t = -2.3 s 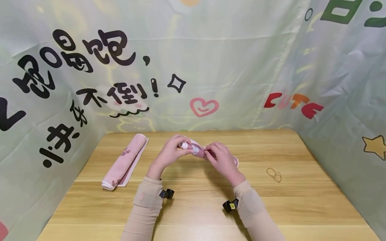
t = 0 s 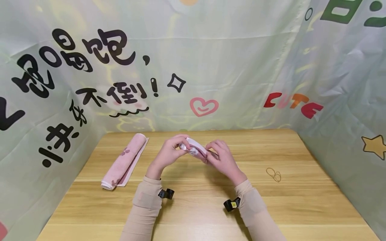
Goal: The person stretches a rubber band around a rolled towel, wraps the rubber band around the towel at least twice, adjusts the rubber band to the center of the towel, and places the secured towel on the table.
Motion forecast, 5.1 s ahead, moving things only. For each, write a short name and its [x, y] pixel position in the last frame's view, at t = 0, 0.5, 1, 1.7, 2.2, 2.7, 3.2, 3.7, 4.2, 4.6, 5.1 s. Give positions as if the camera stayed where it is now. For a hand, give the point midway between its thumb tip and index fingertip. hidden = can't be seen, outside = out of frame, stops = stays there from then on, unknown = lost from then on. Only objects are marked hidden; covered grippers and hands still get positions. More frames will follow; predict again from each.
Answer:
dark pink rolled towel with white flowers: [205, 156] [204, 161] [200, 169] [203, 163] [204, 154] [205, 154] [206, 154] [210, 151] stops
tan rubber band: [206, 156] [203, 160] [198, 164] [201, 159] [204, 154] [207, 155] [207, 155] [209, 151] stops
right hand: [210, 152] [209, 156] [206, 164] [209, 157] [206, 155] [207, 154] [206, 154] [210, 152] stops

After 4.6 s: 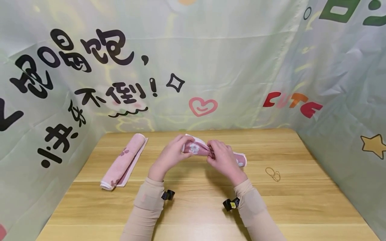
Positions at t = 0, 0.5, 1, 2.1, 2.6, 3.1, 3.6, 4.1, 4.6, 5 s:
dark pink rolled towel with white flowers: [211, 151] [211, 152] [207, 150] [198, 143] [191, 139] [196, 136] [198, 140] [198, 143] stops
tan rubber band: [209, 151] [208, 151] [206, 150] [193, 142] [186, 139] [192, 135] [194, 139] [196, 143] stops
left hand: [197, 148] [197, 149] [194, 145] [180, 140] [174, 137] [180, 134] [183, 138] [185, 142] [185, 143] [190, 148]
right hand: [211, 153] [210, 153] [209, 150] [218, 148] [212, 142] [215, 137] [217, 140] [218, 143] [218, 145] [211, 147]

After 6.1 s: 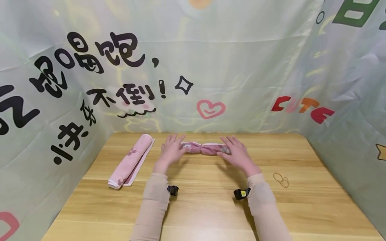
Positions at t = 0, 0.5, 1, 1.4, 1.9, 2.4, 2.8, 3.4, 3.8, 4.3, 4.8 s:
tan rubber band: [281, 180] [281, 180] [281, 180] [281, 180] [281, 180] [281, 180] [281, 180] [280, 178] [278, 174] stops
left hand: [190, 141] [184, 142] [169, 138] [156, 138] [144, 140] [138, 143] [139, 145] [139, 146] [140, 148] stops
right hand: [223, 145] [233, 147] [254, 154] [271, 161] [284, 169] [288, 175] [286, 178] [290, 182] [289, 178] [287, 176] [286, 176]

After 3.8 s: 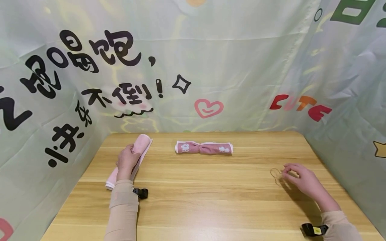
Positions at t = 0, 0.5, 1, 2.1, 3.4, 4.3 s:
light pink rolled towel: [130, 161] [132, 163] [134, 161] [146, 147] [173, 151] [182, 154]
tan rubber band: [277, 173] [276, 173] [275, 173] [275, 173] [271, 173] [268, 153]
left hand: [137, 149] [139, 152] [140, 150] [153, 140] [183, 146] [191, 150]
right hand: [287, 177] [285, 175] [285, 174] [283, 173] [278, 169] [278, 149]

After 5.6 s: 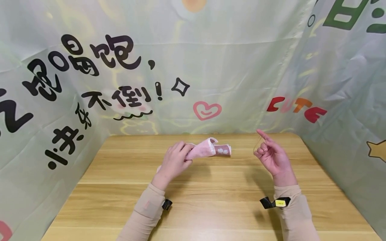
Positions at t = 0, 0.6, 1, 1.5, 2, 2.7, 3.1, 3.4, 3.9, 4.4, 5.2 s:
light pink rolled towel: [186, 157] [188, 159] [191, 163] [193, 163] [193, 164] [194, 164] [191, 166] [189, 167] [190, 165] [195, 162] [195, 162]
tan rubber band: [259, 146] [247, 150] [233, 156] hidden hidden [216, 160] [211, 162] [206, 162] [200, 160] [193, 158] [198, 156]
left hand: [195, 154] [198, 155] [202, 160] [203, 162] [204, 161] [207, 161] [211, 163] [212, 163] [200, 162] [194, 159] [199, 154]
right hand: [265, 136] [246, 143] [228, 155] [214, 164] [212, 163] [217, 162] [214, 164] [211, 165] [213, 164] [216, 160] [216, 160]

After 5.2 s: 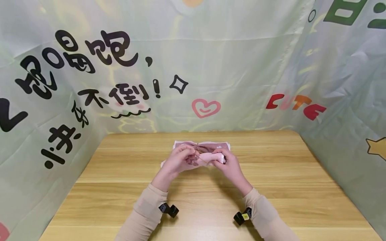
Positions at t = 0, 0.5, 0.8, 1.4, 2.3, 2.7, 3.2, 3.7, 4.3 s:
light pink rolled towel: [194, 161] [192, 163] [192, 163] [193, 162] [196, 161] [197, 165] [195, 165] [188, 160] [184, 160]
tan rubber band: [197, 155] [201, 157] [203, 158] [205, 154] [212, 154] [208, 152] [207, 153] [201, 149] [198, 154]
left hand: [198, 152] [203, 156] [205, 157] [207, 156] [214, 158] [208, 153] [205, 155] [194, 147] [188, 144]
right hand: [215, 159] [214, 159] [215, 158] [215, 164] [223, 164] [219, 164] [219, 164] [213, 164] [220, 168]

